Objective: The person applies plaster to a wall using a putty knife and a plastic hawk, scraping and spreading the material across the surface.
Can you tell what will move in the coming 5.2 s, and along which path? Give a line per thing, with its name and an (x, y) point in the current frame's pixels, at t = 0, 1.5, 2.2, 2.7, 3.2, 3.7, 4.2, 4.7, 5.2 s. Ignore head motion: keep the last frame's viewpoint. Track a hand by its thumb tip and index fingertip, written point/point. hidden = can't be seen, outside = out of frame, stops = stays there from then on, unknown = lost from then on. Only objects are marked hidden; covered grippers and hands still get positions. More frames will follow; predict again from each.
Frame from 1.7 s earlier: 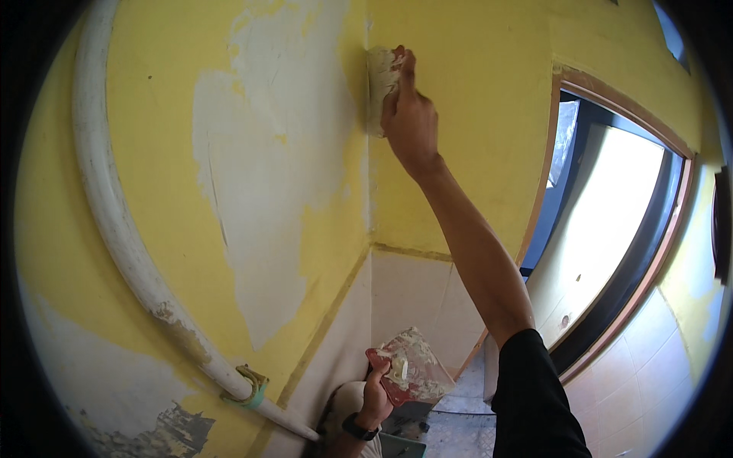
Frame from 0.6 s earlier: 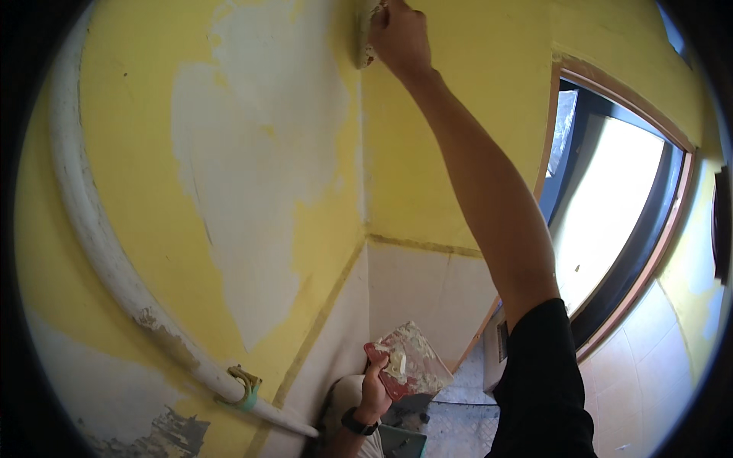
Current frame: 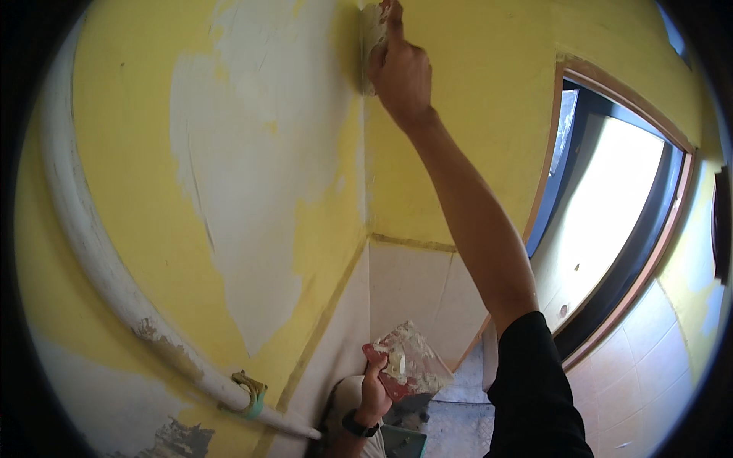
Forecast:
red plastic plaster scraper: (374, 44) (365, 59) (461, 371) (494, 357) (472, 343) (398, 87) (383, 97) (390, 89) (387, 90)
red plastic plaster scraper: (408, 362) (406, 363) (410, 363) (417, 377) (407, 354) (403, 355) stops
right hand: (383, 46)/outside (373, 53)/(390, 6) (486, 389)/(487, 388) (515, 340)/(514, 314) (488, 323)/(474, 311) (414, 92)/(432, 64) (393, 110)/(409, 80) (399, 96)/(413, 69) (397, 99)/(410, 73)

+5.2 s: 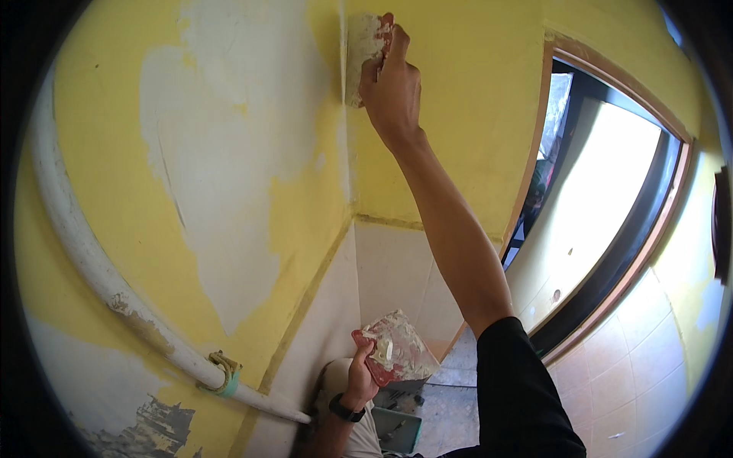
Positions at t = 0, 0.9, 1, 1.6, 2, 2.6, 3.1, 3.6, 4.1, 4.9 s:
red plastic plaster scraper: (366, 57) (497, 133) (523, 212) (505, 345) (490, 349) (458, 139) outside outside outside (487, 398)
red plastic plaster scraper: (394, 348) (396, 353) (396, 352) (410, 366) (411, 378) (393, 348) (402, 358) (407, 362) (408, 363) (406, 382)
left hand: (370, 344)/(383, 333) (362, 349)/(378, 333) (358, 349)/(366, 329) (363, 355)/(384, 339) (377, 352)/(397, 342) (361, 342)/(379, 333) (380, 352)/(392, 341) (385, 354)/(398, 347) (385, 356)/(399, 348) (371, 369)/(392, 363)
right hand: (377, 66)/(390, 39) (537, 145)/(537, 116) (562, 226)/(562, 196) (525, 354)/(529, 336) (514, 325)/(504, 293) (499, 144)/(495, 122) outside outside outside (485, 386)/(492, 368)

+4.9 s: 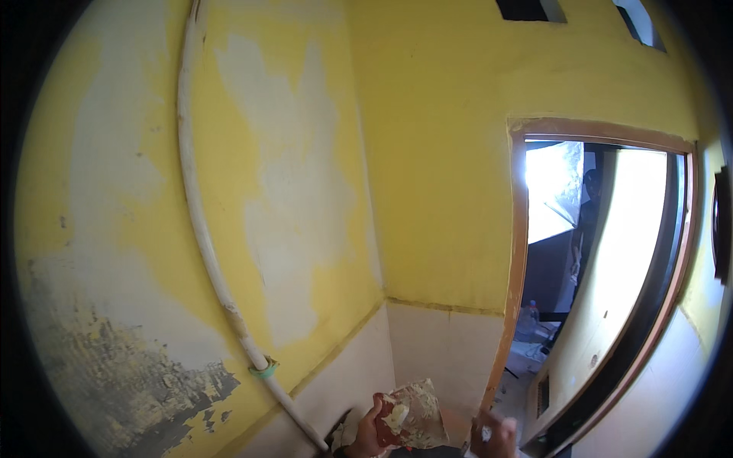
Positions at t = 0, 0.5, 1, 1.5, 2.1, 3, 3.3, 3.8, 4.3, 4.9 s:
red plastic plaster scraper: (476, 435) (506, 443) (475, 428) (443, 430) (440, 432) (428, 426) (427, 427) (413, 434) (406, 434) (400, 421)
red plastic plaster scraper: (409, 417) (409, 435) (396, 417) (395, 429) (390, 424) (385, 410) (389, 411) (377, 415) (372, 414) (387, 404)
white rectangular plaster tub: hidden hidden hidden hidden hidden (488, 303) (488, 303) (550, 318) (553, 360) outside
left hand: (380, 401)/(400, 400) (367, 420)/(384, 415) (356, 398)/(385, 389) (375, 405)/(396, 403) (374, 398)/(398, 398) (369, 395)/(393, 394) (373, 401)/(389, 396) (360, 404)/(380, 402) (358, 404)/(374, 401) (376, 414)/(388, 396)
right hand: (477, 425)/(482, 408) (535, 440)/(542, 424) (505, 409)/(513, 379) (469, 411)/(473, 386) (455, 416)/(450, 401) (456, 415)/(467, 393) (469, 411)/(465, 405) (560, 335)/(557, 331) (563, 396)/(564, 384) outside

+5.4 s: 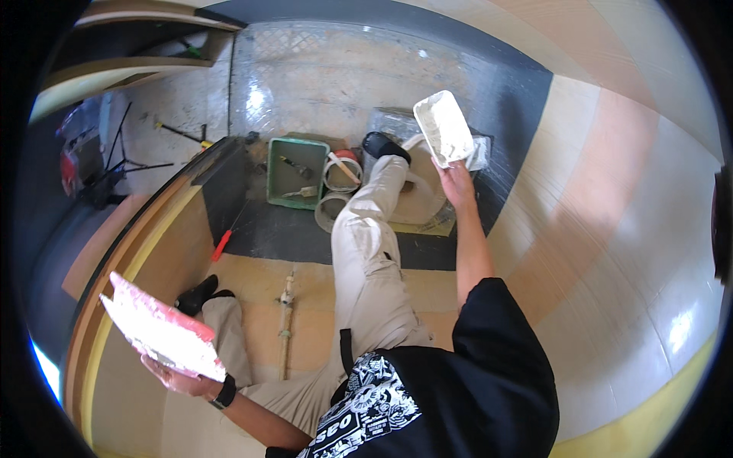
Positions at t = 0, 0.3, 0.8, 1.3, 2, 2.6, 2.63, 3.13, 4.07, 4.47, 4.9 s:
red plastic plaster scraper: (164, 325) (159, 320) (184, 246) (226, 198) (225, 239) (379, 258) (378, 253) (388, 209) (469, 265) (559, 365) (501, 371)
red plastic plaster scraper: (155, 348) hidden hidden hidden hidden (310, 297) (310, 295) (323, 272) (437, 360) outside outside
white rectangular plaster tub: (443, 128) (462, 146) (454, 196) (459, 213) (447, 206) hidden hidden hidden hidden hidden hidden
left hand: (157, 362)/(143, 348) (150, 344)/(139, 325) (172, 250)/(180, 234) (229, 187)/(217, 154) (212, 242)/(211, 215) (277, 325)/(279, 290) (277, 325)/(279, 288) (286, 305)/(281, 259) (402, 414)/(405, 371) outside outside
right hand: (449, 159)/(449, 143) (458, 172)/(453, 163) (447, 218)/(444, 211) (451, 229)/(447, 223) (434, 223)/(430, 219) (435, 247)/(426, 203) (434, 240)/(425, 201) (437, 187)/(415, 150) (538, 235)/(490, 218) (630, 342)/(643, 325) (586, 342)/(575, 329)

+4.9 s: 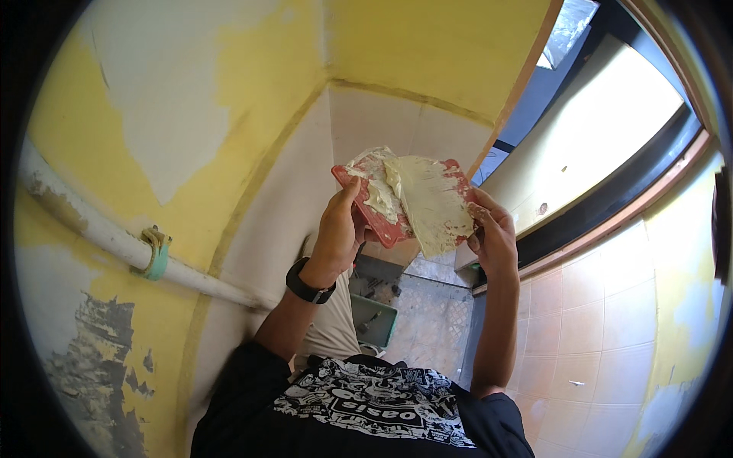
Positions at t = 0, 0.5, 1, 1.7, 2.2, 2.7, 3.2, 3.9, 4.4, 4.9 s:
red plastic plaster scraper: (433, 202) (453, 113) hidden hidden hidden outside outside hidden hidden hidden
red plastic plaster scraper: (372, 195) (377, 178) (371, 180) stops
left hand: (352, 179)/(377, 177) (327, 170)/(359, 158) (322, 178)/(354, 167) (316, 185)/(345, 173) (316, 186)/(345, 172) (316, 188)/(343, 174) (317, 187)/(342, 173) (319, 188)/(342, 173) (321, 185)/(345, 182) (324, 193)/(346, 181)
right hand: (474, 204)/(465, 188) (492, 143)/(474, 124) unknown

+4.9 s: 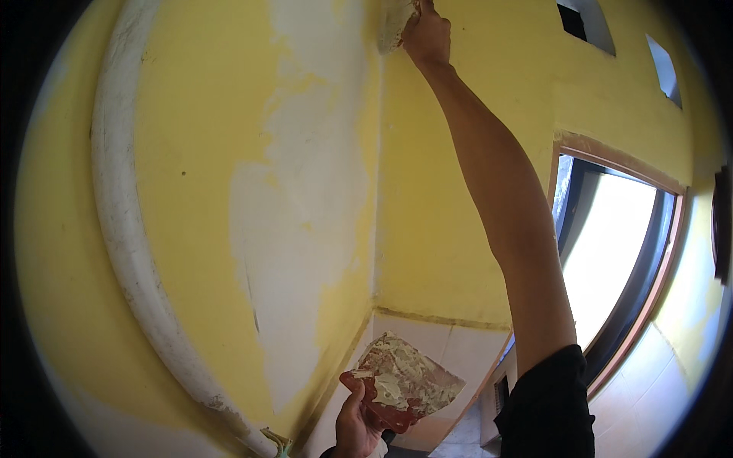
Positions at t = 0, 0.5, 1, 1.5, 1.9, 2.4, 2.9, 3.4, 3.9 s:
red plastic plaster scraper: (396, 21) (397, 19) (387, 35) (390, 29) (379, 27) (556, 120) (596, 410) (539, 448) (535, 411)
red plastic plaster scraper: (401, 381) (405, 383) (402, 381) (402, 382) (401, 382) (398, 385) (412, 427) outside (441, 435)
left hand: (357, 387)/(378, 377) (363, 382)/(382, 384) (358, 384)/(379, 373) (359, 384)/(380, 373) (355, 384)/(378, 376) (352, 379)/(377, 371) (363, 421)/(380, 408) outside (390, 426)/(416, 407)
right hand: (417, 17)/outside (423, 2)/outside (409, 21)/outside (413, 20)/outside (397, 10)/outside (580, 160)/(575, 146) (615, 424)/(613, 405) (565, 457)/(559, 439) (559, 429)/(557, 403)

